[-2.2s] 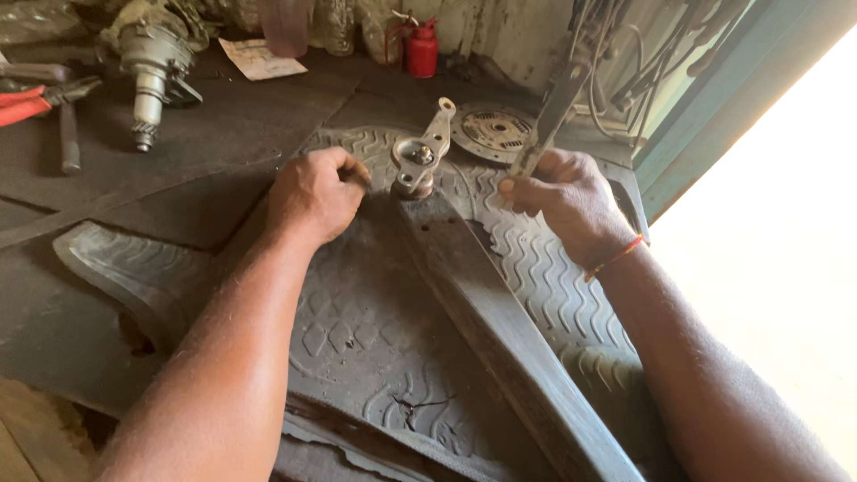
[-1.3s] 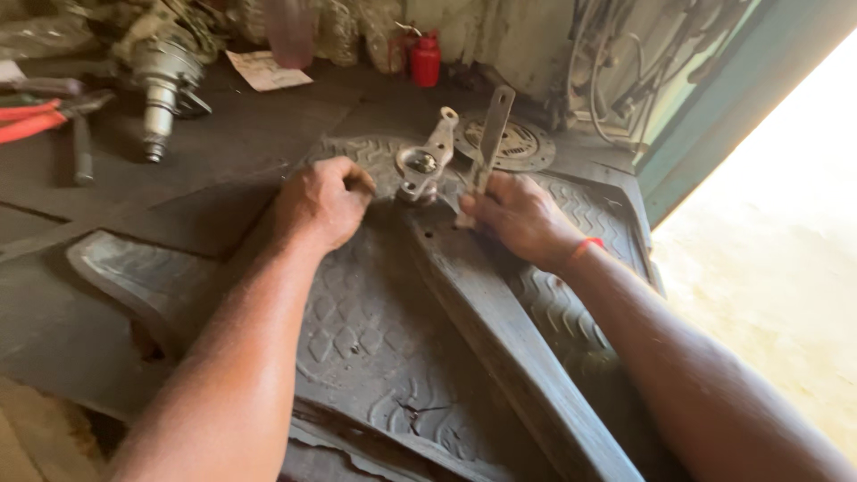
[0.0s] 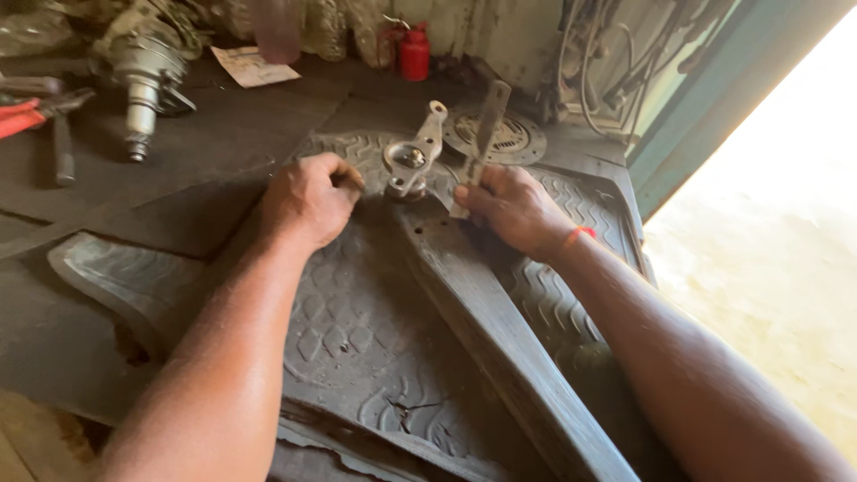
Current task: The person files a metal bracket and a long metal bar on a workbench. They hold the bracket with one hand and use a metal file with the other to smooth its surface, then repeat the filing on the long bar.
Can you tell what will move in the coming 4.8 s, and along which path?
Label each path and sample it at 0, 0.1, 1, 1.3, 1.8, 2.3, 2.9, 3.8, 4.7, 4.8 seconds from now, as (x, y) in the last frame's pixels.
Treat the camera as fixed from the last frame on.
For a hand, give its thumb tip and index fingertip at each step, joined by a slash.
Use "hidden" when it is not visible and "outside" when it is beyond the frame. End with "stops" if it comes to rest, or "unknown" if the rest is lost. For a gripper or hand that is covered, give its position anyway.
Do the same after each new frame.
flat metal file blade: (481, 147) (479, 158) (551, 111) (559, 167) (527, 180) (488, 224) (487, 222) (492, 213) (474, 220) (460, 241)
right hand: (458, 196)/(470, 214) (463, 203)/(477, 222) (484, 180)/(498, 162) (479, 184)/(478, 170) (472, 202)/(475, 183) (454, 229)/(447, 223) (457, 227)/(450, 221) (462, 224)/(452, 210) (447, 232)/(436, 218) (435, 240)/(425, 228)

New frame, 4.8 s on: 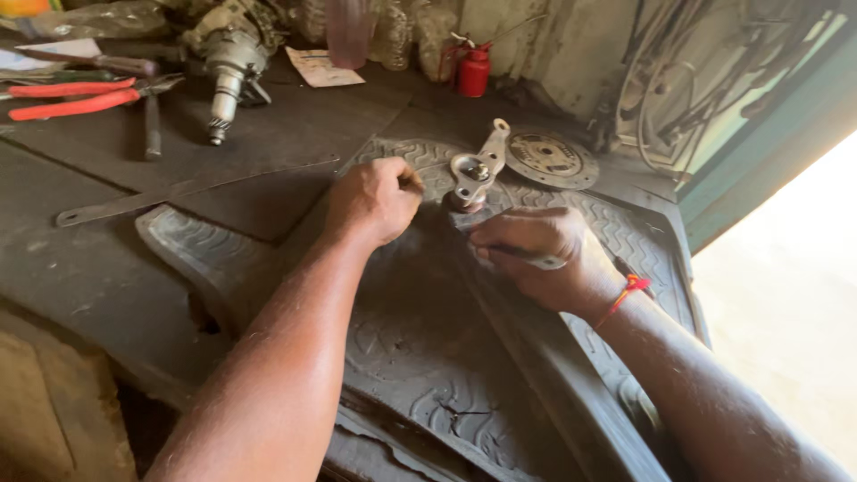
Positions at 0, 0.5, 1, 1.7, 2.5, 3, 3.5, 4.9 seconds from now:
flat metal file blade: (518, 253) (500, 236) (528, 223) (515, 224) (560, 226) (558, 216) (567, 204) (548, 228)
right hand: (493, 249)/(485, 237) (479, 246)/(469, 229) (486, 234)/(481, 219) (481, 226)/(478, 217) (520, 221)/(515, 205) (539, 215)/(531, 210) (521, 210)/(518, 204) (515, 230)/(510, 217)

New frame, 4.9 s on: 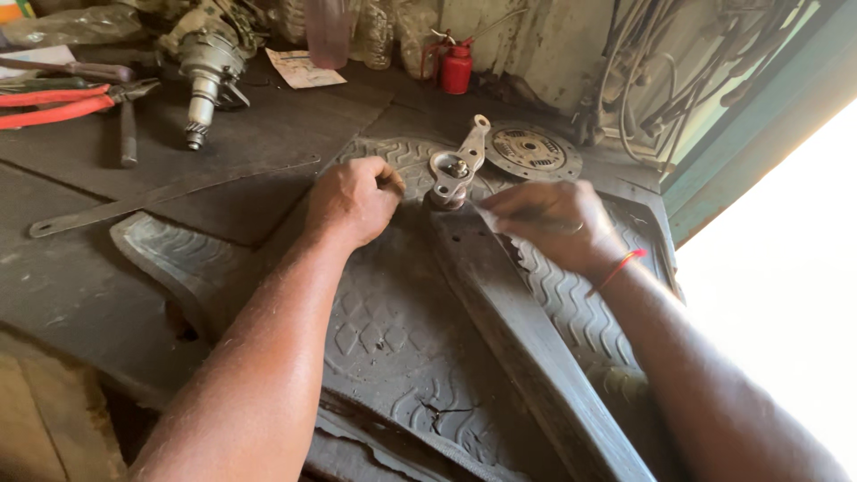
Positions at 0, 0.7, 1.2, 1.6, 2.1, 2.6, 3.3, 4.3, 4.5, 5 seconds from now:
flat metal file blade: (533, 221) (546, 184) (544, 181) (540, 183) (531, 200) (516, 195) (522, 186) (556, 253) (518, 197) (547, 244)
right hand: (500, 224)/(495, 212) (513, 200)/(517, 185) (518, 184)/(518, 175) (512, 187)/(515, 169) (488, 215)/(484, 200) (485, 212)/(481, 203) (495, 210)/(489, 199) (501, 267)/(492, 263) (475, 221)/(470, 210) (500, 258)/(492, 249)

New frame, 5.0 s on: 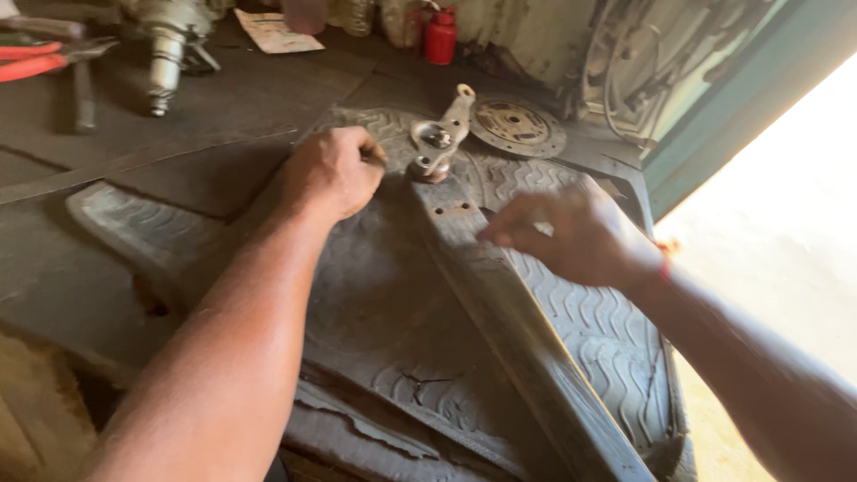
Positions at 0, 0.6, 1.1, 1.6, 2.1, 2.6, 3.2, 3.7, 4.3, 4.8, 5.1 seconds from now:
flat metal file blade: (542, 228) (537, 238) (535, 231) (541, 227) (540, 200) (560, 200) (551, 219) (646, 306) (579, 266) (474, 178) (622, 280)
right hand: (494, 241)/(486, 231) (490, 255)/(478, 246) (488, 246)/(479, 240) (499, 239)/(489, 237) (499, 216)/(491, 212) (516, 223)/(505, 219) (500, 232)/(494, 222) (561, 311)/(555, 303) (514, 272)/(500, 270) (438, 209)/(426, 203) (546, 291)/(535, 289)

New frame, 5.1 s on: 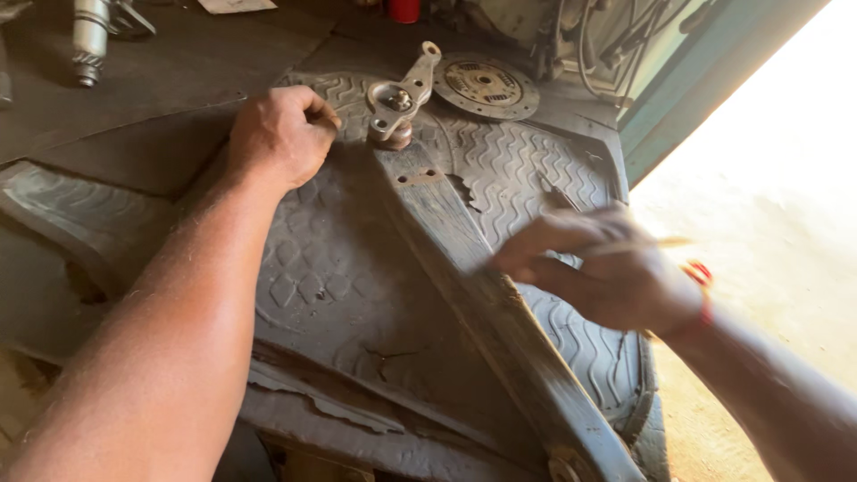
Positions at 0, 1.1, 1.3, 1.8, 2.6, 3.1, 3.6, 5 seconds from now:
flat metal file blade: (589, 250) (628, 198) (657, 192) (705, 335) (606, 259) (564, 269) (580, 246) (584, 231)
long metal control arm with ball-joint bracket: (473, 268) (472, 277) (472, 279) (479, 280) (436, 194) (438, 202) (424, 212) (431, 202)
left hand: (333, 123)/(330, 123) (408, 154)/(385, 87) (397, 135)/(375, 90) (378, 99)/(361, 100) (257, 33)/(253, 61) (260, 40)/(282, 65) (221, 14)/(285, 78) (246, 68)/(277, 81)
right hand: (511, 267)/(501, 265) (575, 204)/(565, 196) (603, 194)/(598, 184) (623, 309)/(602, 282) (565, 265)/(561, 229) (537, 269)/(554, 215) (531, 238)/(555, 208) (549, 226)/(559, 201)

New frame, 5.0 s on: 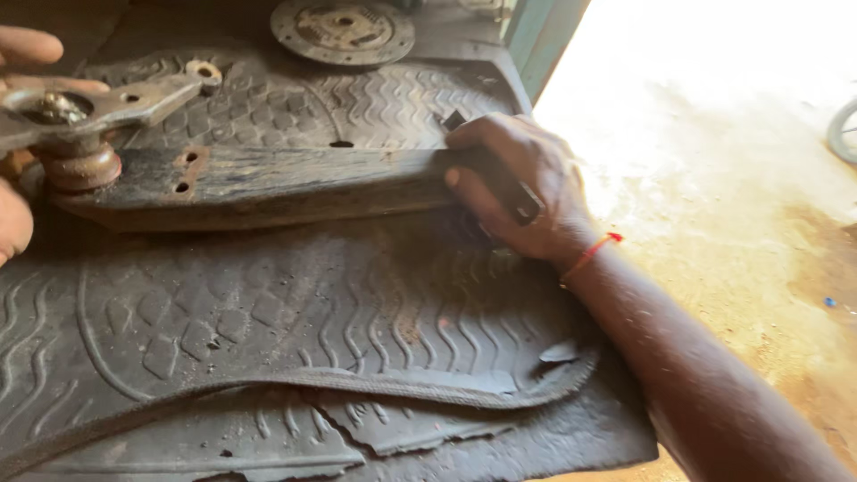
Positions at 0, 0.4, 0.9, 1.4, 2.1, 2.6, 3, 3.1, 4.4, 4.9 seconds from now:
flat metal file blade: (493, 169) (489, 172) (501, 179) (503, 162) (476, 156) (338, 175) (434, 63) (431, 92) (472, 90) (475, 89)
long metal control arm with ball-joint bracket: (308, 182) (308, 184) (324, 231) (309, 211) (300, 204) (282, 197) hidden hidden (314, 211) (319, 214)
left hand: (18, 70)/(79, 78) outside/(57, 72) outside/(80, 162) outside/(6, 79) (13, 66)/(65, 93) (63, 91)/(78, 102) unknown
right hand: (455, 173)/(458, 142) (450, 187)/(452, 155) (458, 168)/(462, 147) (461, 164)/(465, 136) (438, 170)/(453, 96) (322, 217)/(313, 146) (395, 74)/(392, 95) (400, 101)/(384, 115) (438, 95)/(433, 87) (434, 99)/(451, 53)

